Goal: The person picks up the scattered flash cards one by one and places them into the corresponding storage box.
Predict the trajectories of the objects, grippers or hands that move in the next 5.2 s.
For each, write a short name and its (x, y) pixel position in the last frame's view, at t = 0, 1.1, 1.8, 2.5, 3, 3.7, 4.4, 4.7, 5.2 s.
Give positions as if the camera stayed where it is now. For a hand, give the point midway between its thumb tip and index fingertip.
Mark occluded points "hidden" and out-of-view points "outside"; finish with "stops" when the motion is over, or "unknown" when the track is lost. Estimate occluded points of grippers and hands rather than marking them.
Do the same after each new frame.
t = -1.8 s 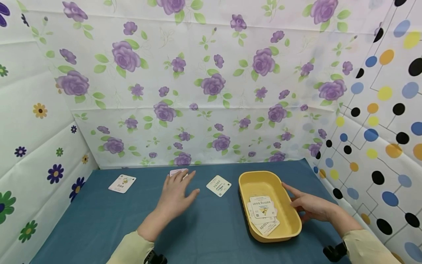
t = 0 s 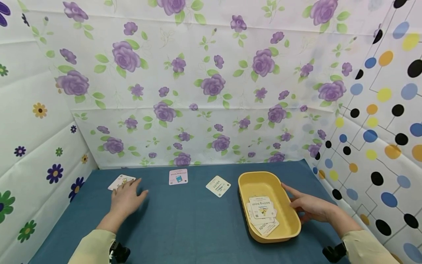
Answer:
left hand: (144, 184) (118, 188) (116, 187) (116, 186) (115, 187) (113, 188) (110, 184) (112, 182) (111, 180)

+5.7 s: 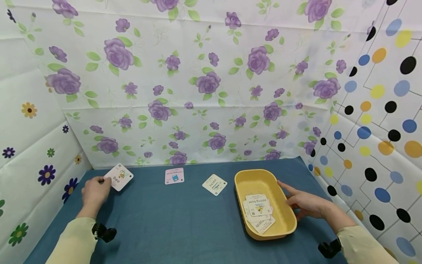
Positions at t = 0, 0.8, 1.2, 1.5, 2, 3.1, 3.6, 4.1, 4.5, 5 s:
bee flash card: (119, 177) (119, 174) (121, 174) (124, 173) (129, 169) (146, 165) (153, 166) (163, 166) (171, 167) (183, 169)
left hand: (105, 176) (107, 174) (108, 174) (112, 172) (117, 170) (134, 165) (142, 166) (151, 165) (160, 167) (172, 168)

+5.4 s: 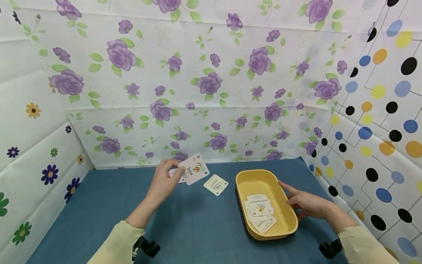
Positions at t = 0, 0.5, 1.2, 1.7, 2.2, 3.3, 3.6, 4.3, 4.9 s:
bee flash card: (194, 169) (205, 170) (221, 172) (231, 175) (240, 177) (258, 187) (260, 191) (262, 201) (263, 206)
left hand: (182, 168) (193, 169) (209, 171) (219, 173) (227, 174) (245, 182) (248, 184) (251, 192) (253, 196)

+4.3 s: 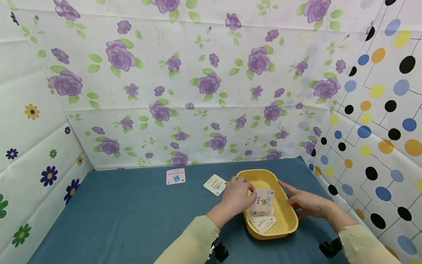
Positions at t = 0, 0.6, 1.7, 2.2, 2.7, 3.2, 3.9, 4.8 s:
bee flash card: (262, 201) (263, 206) (259, 209) stops
left hand: (251, 191) (253, 196) (259, 184) (258, 184) (250, 183) unknown

